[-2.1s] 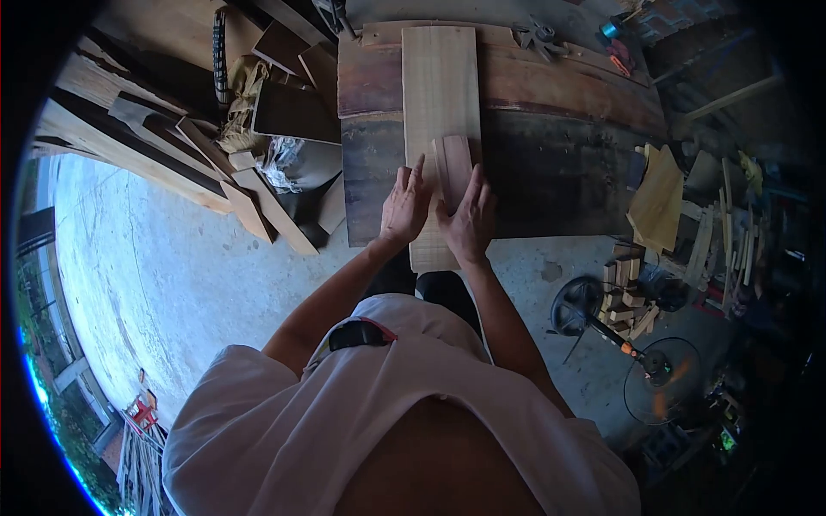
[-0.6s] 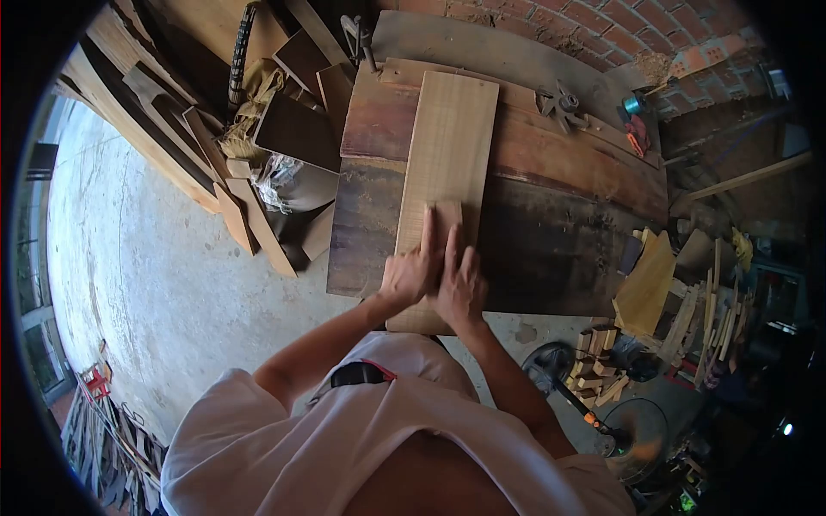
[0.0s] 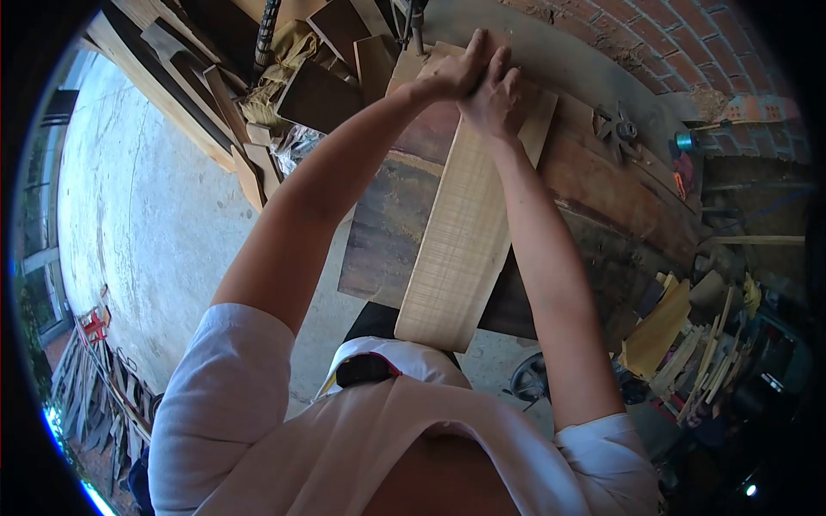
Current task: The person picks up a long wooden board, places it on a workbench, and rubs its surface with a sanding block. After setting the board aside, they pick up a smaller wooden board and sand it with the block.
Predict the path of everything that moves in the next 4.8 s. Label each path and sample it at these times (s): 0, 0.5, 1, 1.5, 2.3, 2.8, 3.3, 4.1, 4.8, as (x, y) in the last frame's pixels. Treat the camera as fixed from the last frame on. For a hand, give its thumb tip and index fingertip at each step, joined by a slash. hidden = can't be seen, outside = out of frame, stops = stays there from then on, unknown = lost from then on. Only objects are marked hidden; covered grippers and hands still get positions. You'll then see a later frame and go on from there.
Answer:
wooden sanding block: (485, 75) (441, 277) (506, 120) (475, 270) (489, 270) (556, 96) (466, 280) (477, 213) (540, 86)
left hand: (482, 64)/(472, 27) (442, 289)/(424, 240) (506, 128)/(492, 80) (468, 289)/(465, 236) (481, 284)/(480, 230) (571, 88)/(558, 46) (462, 302)/(449, 250) (464, 232)/(442, 234) (555, 87)/(553, 53)
right hand: (460, 81)/(503, 47) (429, 307)/(464, 269) (486, 143)/(528, 106) (452, 293)/(498, 259) (461, 288)/(511, 262) (532, 95)/(583, 77) (446, 309)/(490, 273) (455, 243)/(504, 200) (521, 95)/(569, 71)

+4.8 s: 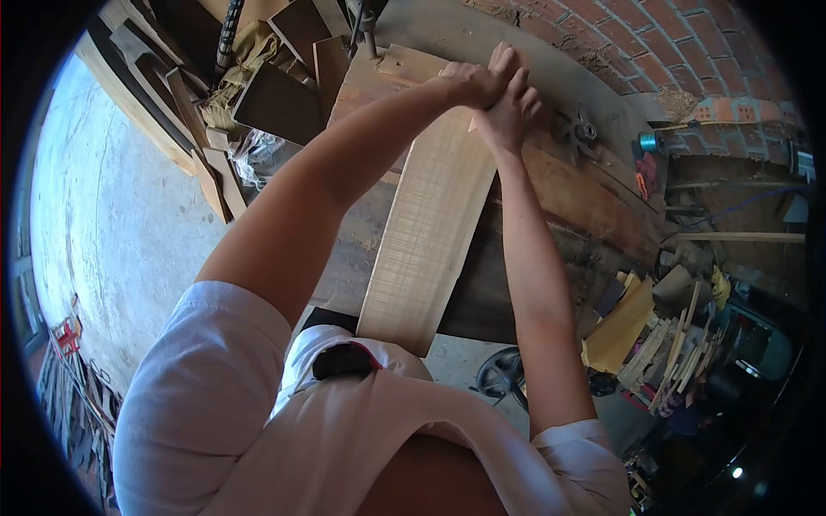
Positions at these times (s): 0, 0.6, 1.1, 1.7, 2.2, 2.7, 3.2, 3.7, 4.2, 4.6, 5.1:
wooden sanding block: (494, 89) (464, 160) (454, 199) (435, 76) (425, 275) (499, 95) (441, 265) (502, 108) (449, 206) (493, 104) (410, 222)
left hand: (510, 90)/(511, 54) (466, 173)/(468, 128) (455, 215)/(459, 168) (439, 68)/(436, 34) (419, 298)/(422, 249) (522, 95)/(517, 59) (429, 289)/(444, 243) (527, 114)/(522, 81) (440, 228)/(451, 178) (505, 107)/(513, 72) (399, 250)/(402, 196)
right hand: (474, 98)/(525, 74) (435, 190)/(488, 150) (420, 236)/(476, 191) (412, 82)/(450, 50) (407, 302)/(441, 272) (481, 107)/(527, 76) (416, 293)/(459, 259) (484, 119)/(532, 90) (424, 237)/(470, 196) (470, 113)/(523, 86) (397, 256)/(429, 208)

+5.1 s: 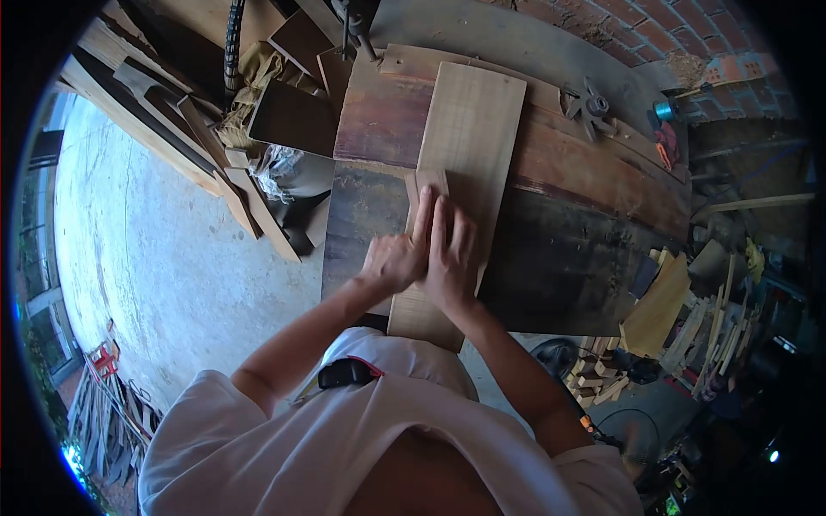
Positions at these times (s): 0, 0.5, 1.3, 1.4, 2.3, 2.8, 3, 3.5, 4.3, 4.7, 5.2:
wooden sanding block: (429, 215) (435, 128) (527, 70) (521, 98) (524, 90) (480, 239) (514, 84) (466, 258) (484, 174) (438, 159) (445, 208)
left hand: (422, 245)/(418, 191) (425, 143)/(430, 94) (535, 68)/(538, 36) (523, 101)/(530, 66) (536, 92)/(535, 59) (466, 262)/(481, 212) (517, 92)/(527, 57) (447, 284)/(462, 237) (473, 198)/(481, 149) (434, 187)/(429, 136) (424, 248)/(432, 190)
right hand: (419, 251)/(445, 199) (418, 151)/(454, 106) (502, 77)/(547, 48) (495, 109)/(544, 78) (500, 99)/(546, 65) (454, 265)/(499, 229) (491, 98)/(538, 66) (442, 285)/(485, 253) (454, 206)/(505, 163) (427, 190)/(459, 141) (424, 244)/(463, 198)

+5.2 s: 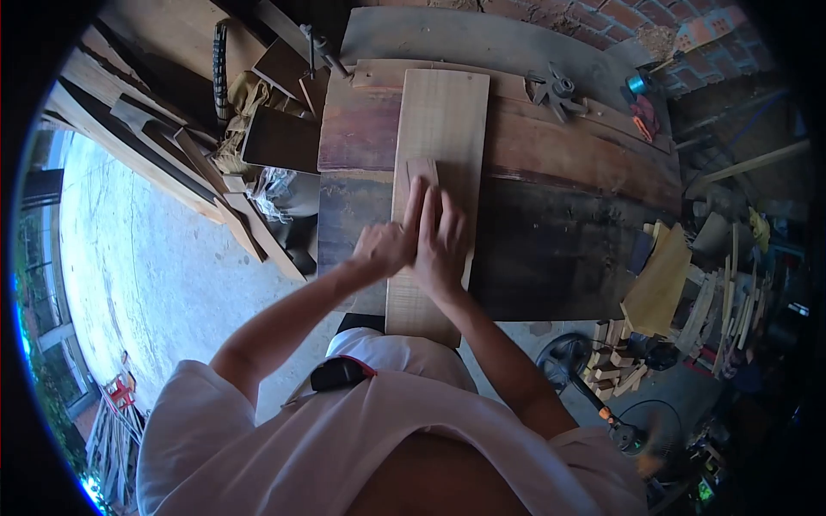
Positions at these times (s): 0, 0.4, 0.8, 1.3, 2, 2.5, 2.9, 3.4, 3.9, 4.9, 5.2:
wooden sanding block: (422, 203) (460, 114) (470, 129) (470, 140) (454, 267) (476, 77) (437, 260) (459, 71) (408, 194) (457, 119) (464, 84)
left hand: (408, 244)/(409, 188) (455, 136)/(465, 95) (466, 146)/(475, 106) (460, 168)/(474, 120) (438, 303)/(453, 257) (490, 79)/(485, 45) (427, 290)/(436, 240) (470, 70)/(470, 38) (410, 228)/(403, 178) (451, 142)/(459, 99) (474, 79)/(473, 55)
right hand: (406, 239)/(435, 190) (439, 145)/(478, 101) (450, 151)/(487, 112) (452, 170)/(489, 124) (434, 294)/(471, 258) (458, 85)/(495, 54) (423, 289)/(454, 251) (443, 76)/(476, 46) (404, 226)/(424, 179) (437, 152)/(475, 108) (444, 94)/(482, 62)

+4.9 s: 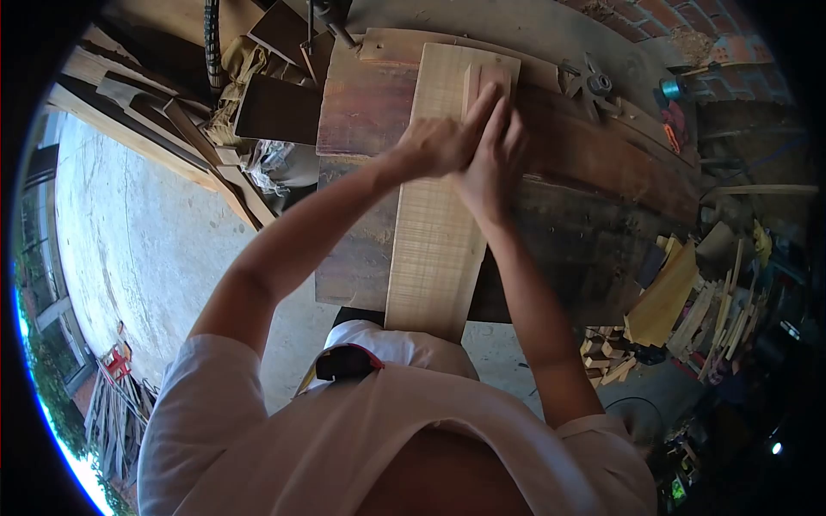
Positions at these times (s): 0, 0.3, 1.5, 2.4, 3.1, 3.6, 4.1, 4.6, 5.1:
long pale wooden board: (449, 186) (449, 186) (449, 186) (445, 301) (439, 189) stops
wooden sanding block: (483, 111) (494, 69) (569, 228) (598, 279) (598, 279) (599, 271) (447, 254) (495, 44) (419, 238)
left hand: (473, 136)/(486, 86) (505, 65)/(505, 35) (400, 254)/(383, 211) (384, 360)/(407, 346) (413, 269)/(436, 241) (412, 265)/(441, 238) (438, 267)/(414, 218) (510, 46)/outside (418, 269)/(393, 218)
right hand: (455, 145)/(506, 101) (468, 78)/(518, 47) (542, 248)/(593, 230) (467, 367)/(500, 367) (463, 214)/(473, 216) (581, 268)/(620, 271) (428, 285)/(458, 250) (469, 61)/(499, 22) (418, 284)/(431, 234)

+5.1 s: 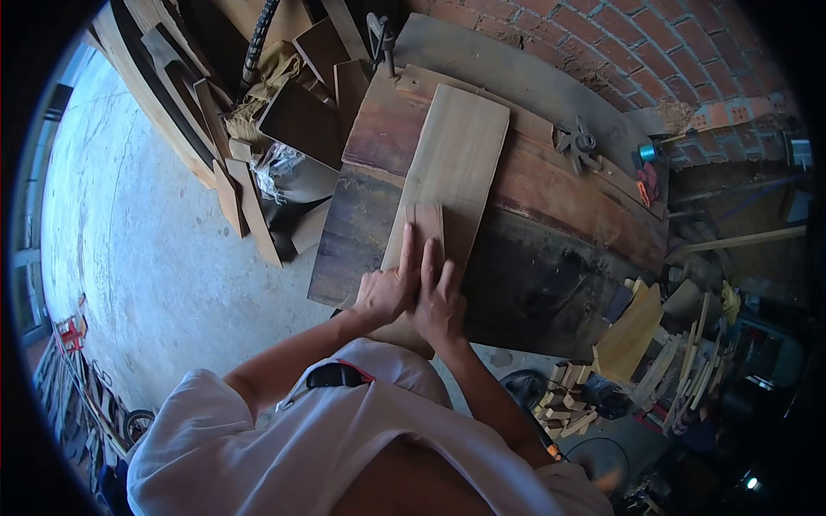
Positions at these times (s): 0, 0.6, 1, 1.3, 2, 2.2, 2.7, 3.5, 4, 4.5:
wooden sanding block: (422, 248) (433, 161) (467, 178) (507, 103) (458, 112) (456, 90) (419, 238) (440, 267) (507, 116) (459, 233)
left hand: (415, 277)/(401, 227) (430, 181)/(414, 137) (462, 207)/(453, 156) (521, 100)/(512, 63) (454, 124)/(438, 87) (458, 94)/(457, 52) (413, 275)/(394, 226) (422, 304)/(417, 255) (507, 117)/(502, 83) (442, 269)/(442, 215)
right hand: (413, 292)/(435, 243) (414, 199)/(444, 156) (448, 218)/(483, 175) (488, 110)/(524, 89) (442, 137)/(470, 99) (441, 106)/(472, 74) (408, 283)/(423, 231) (420, 305)/(445, 261) (481, 129)/(517, 97) (435, 274)/(464, 228)

